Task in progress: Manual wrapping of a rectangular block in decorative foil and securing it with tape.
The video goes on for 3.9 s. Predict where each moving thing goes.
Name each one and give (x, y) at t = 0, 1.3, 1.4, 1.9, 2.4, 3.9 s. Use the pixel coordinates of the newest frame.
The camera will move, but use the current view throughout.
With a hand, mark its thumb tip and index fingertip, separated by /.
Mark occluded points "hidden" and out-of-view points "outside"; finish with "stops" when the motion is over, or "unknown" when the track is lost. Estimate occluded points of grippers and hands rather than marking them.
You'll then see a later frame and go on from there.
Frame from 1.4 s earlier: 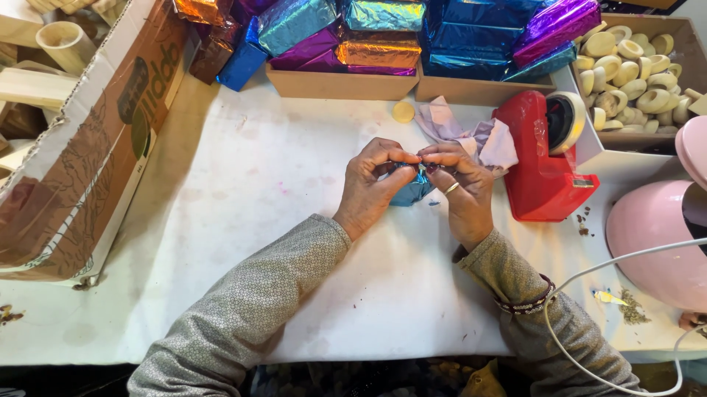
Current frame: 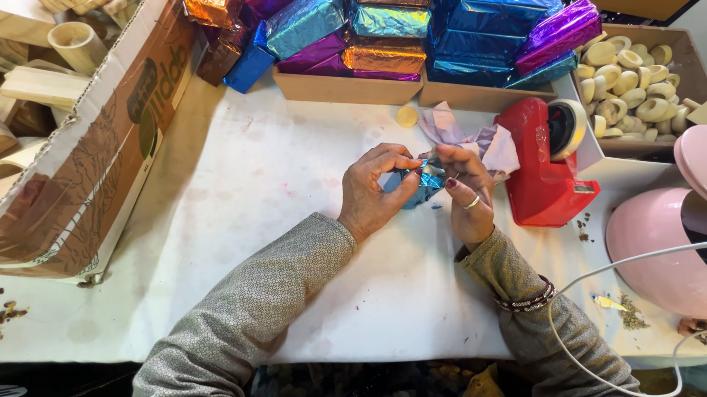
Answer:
left hand: (411, 176)/(413, 165) (418, 189)/(410, 174) (416, 186)/(409, 175) (416, 184)/(407, 145) (415, 183)/(421, 170) (420, 185)/(429, 161)
right hand: (453, 182)/(441, 154) (439, 187)/(436, 175) (436, 183)/(433, 176) (442, 187)/(446, 150) (439, 184)/(433, 173) (438, 188)/(446, 159)

